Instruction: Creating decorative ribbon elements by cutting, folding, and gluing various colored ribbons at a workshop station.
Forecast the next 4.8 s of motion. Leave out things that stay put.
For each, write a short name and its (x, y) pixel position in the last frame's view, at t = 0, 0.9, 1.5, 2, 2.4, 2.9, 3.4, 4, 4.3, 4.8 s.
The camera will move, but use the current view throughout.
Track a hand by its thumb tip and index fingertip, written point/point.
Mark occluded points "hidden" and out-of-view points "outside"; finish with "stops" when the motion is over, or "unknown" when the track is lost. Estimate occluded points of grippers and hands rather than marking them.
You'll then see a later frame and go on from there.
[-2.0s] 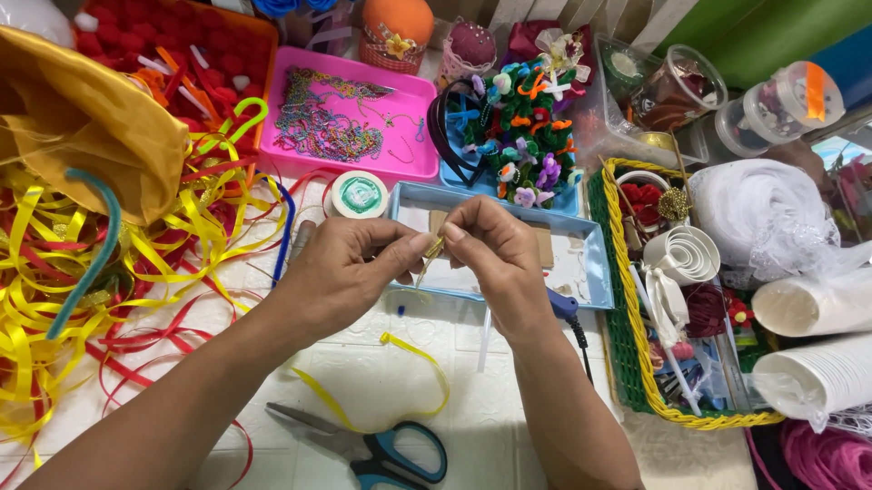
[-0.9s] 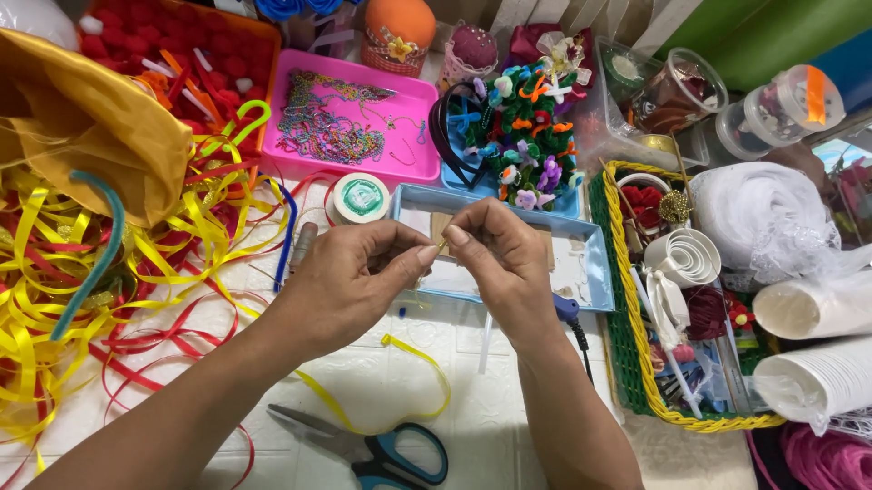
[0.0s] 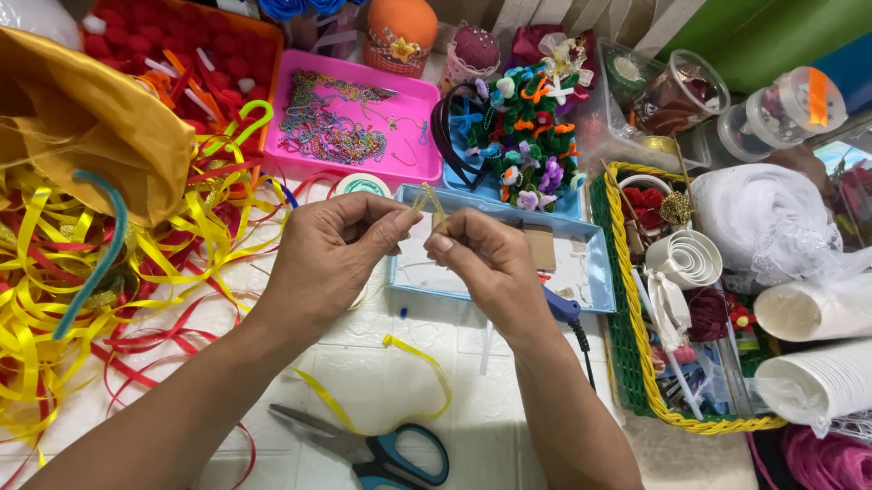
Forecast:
small gold ribbon piece: (431, 208) (444, 244) (445, 245) (444, 248) (444, 253) (454, 247) (452, 245) stops
left hand: (411, 217)/(415, 222) (437, 246)/(443, 247) (436, 249)/(441, 247) (433, 251)/(438, 254) (438, 252)/(442, 255) (447, 261)/(456, 250) (444, 256)/(454, 252) (438, 254)/(441, 237) (434, 243)/(446, 243) (427, 252)/(442, 255)
right hand: (434, 241)/(439, 255) (457, 233)/(444, 234) (452, 234)/(442, 233) (457, 235)/(436, 233) (450, 230)/(441, 239) (459, 225)/(441, 228) (466, 226)/(443, 226) (472, 219)/(450, 217) stops

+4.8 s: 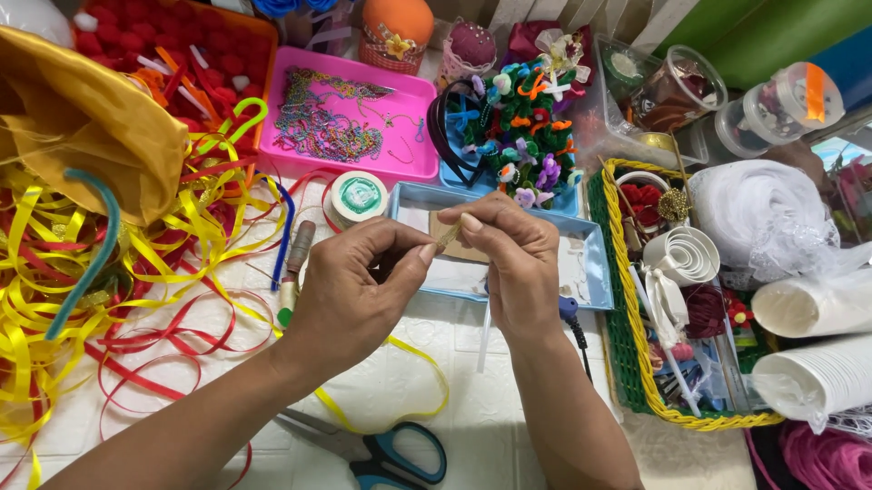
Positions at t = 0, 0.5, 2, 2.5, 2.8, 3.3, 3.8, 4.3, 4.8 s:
small gold ribbon piece: (448, 235) (450, 236) (445, 242) (442, 242) (434, 224) (420, 233) (420, 241) (429, 243) (440, 231)
left hand: (422, 250)/(438, 253) (429, 247)/(441, 246) (432, 251)/(437, 243) (429, 252)/(435, 247) (413, 245)/(422, 240) (411, 236)/(419, 227) (408, 238)/(421, 227) (416, 252)/(436, 230) (412, 233)/(426, 226)
right hand: (464, 219)/(445, 209) (466, 220)/(445, 217) (458, 223)/(439, 225) (452, 228)/(433, 227) (464, 219)/(449, 191) (441, 232)/(411, 220) (429, 240)/(414, 222) (436, 235)/(429, 231) (461, 213)/(451, 230)

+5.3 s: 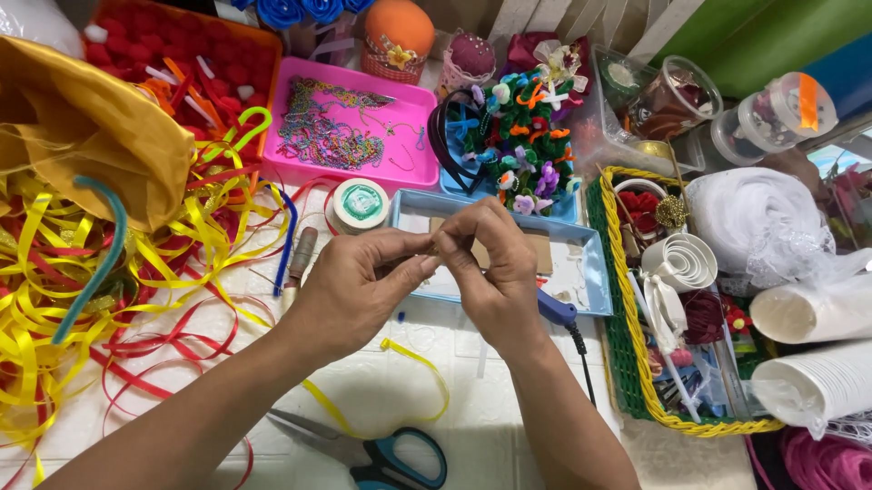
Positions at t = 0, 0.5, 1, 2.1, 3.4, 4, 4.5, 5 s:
small gold ribbon piece: (435, 246) (429, 249) (429, 251) (416, 283) (406, 269) (372, 263) (267, 282) (325, 346)
grey-brown thread spool: (302, 252) (302, 252) (302, 252) (302, 252) hidden hidden (298, 260) (331, 238)
left hand: (432, 256)/(447, 235) (427, 266)/(437, 241) (423, 258)/(433, 258) (415, 295)/(424, 305) (390, 273)/(404, 259) (374, 275)/(386, 269) (273, 297)/(292, 299) (325, 359)/(327, 352)
right hand: (444, 227)/(435, 242) (439, 231)/(433, 248) (440, 233)/(433, 247) (423, 286)/(409, 277) (417, 258)/(410, 261) (374, 255)/(370, 266) (307, 249)/(304, 250) (287, 191)/(305, 214)

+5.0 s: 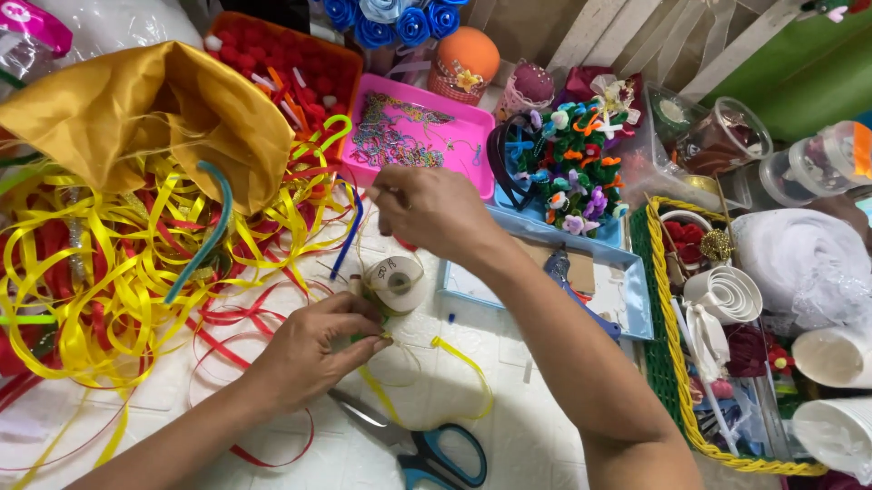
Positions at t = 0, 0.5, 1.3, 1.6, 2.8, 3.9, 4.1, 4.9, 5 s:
small gold ribbon piece: (384, 333) (396, 320) (460, 291) (476, 294) (490, 288) (473, 287) (470, 287) (464, 267) (460, 270)
grey-brown thread spool: (402, 234) (458, 321) (448, 333) stops
left hand: (384, 346)/(385, 340) (389, 327)/(393, 318) (462, 302)/(466, 304) (474, 304)/(478, 302) (475, 297)/(482, 290) (471, 285)/(491, 271) (470, 284)/(488, 272) (458, 259)/(462, 247) (458, 260)/(462, 246)
right hand: (369, 188)/(379, 211) (458, 331)/(443, 321) (488, 273)/(480, 262) (489, 287)/(487, 295) (501, 265)/(493, 281) (476, 277)/(467, 281) (471, 274)/(465, 283) (480, 260)/(451, 257) (465, 274)/(437, 261)

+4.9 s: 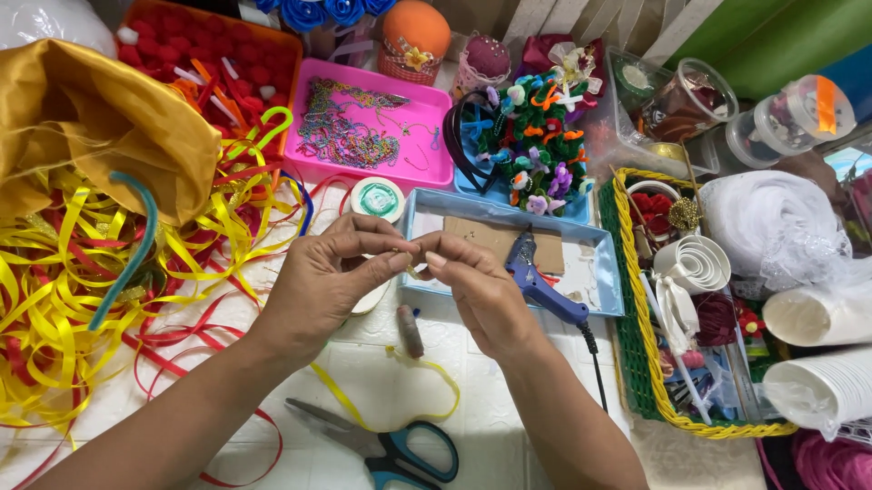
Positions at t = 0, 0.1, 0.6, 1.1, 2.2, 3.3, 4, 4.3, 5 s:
small gold ribbon piece: (416, 264) (412, 268) (413, 257) (416, 282) (415, 278) (414, 264) (410, 261) (413, 268) (412, 260)
left hand: (407, 256)/(413, 243) (408, 257)/(413, 242) (411, 260)/(416, 242) (418, 287)/(425, 265) (406, 266)/(422, 260) (407, 265)/(406, 252) (420, 273)/(417, 250) (412, 267)/(413, 256) (418, 273)/(419, 249)
right hand: (432, 256)/(403, 253) (416, 272)/(388, 260) (420, 265)/(410, 277) (420, 279)/(411, 294) (423, 281)/(421, 296) (420, 271)/(414, 280) stops

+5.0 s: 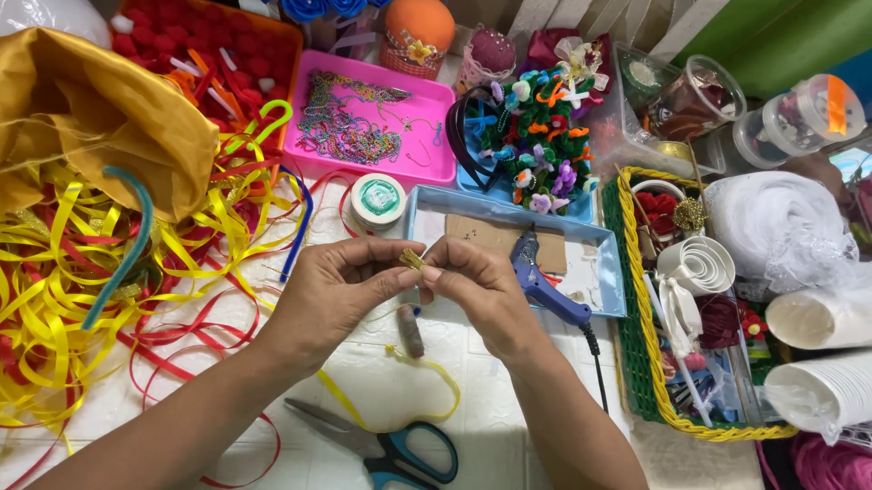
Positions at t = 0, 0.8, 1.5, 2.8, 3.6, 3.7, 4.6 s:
small gold ribbon piece: (413, 260) (412, 264) (407, 256) (410, 270) (413, 275) stops
left hand: (419, 274)/(421, 249) (409, 257)/(410, 251) (400, 245)/(398, 243) (407, 266)/(406, 259) (402, 271)/(408, 267) stops
right hand: (424, 271)/(417, 283) (414, 271)/(409, 281) (430, 254)/(414, 260) (424, 274)/(421, 282) (426, 279)/(422, 286) (429, 277)/(426, 286) (430, 268)/(421, 275)

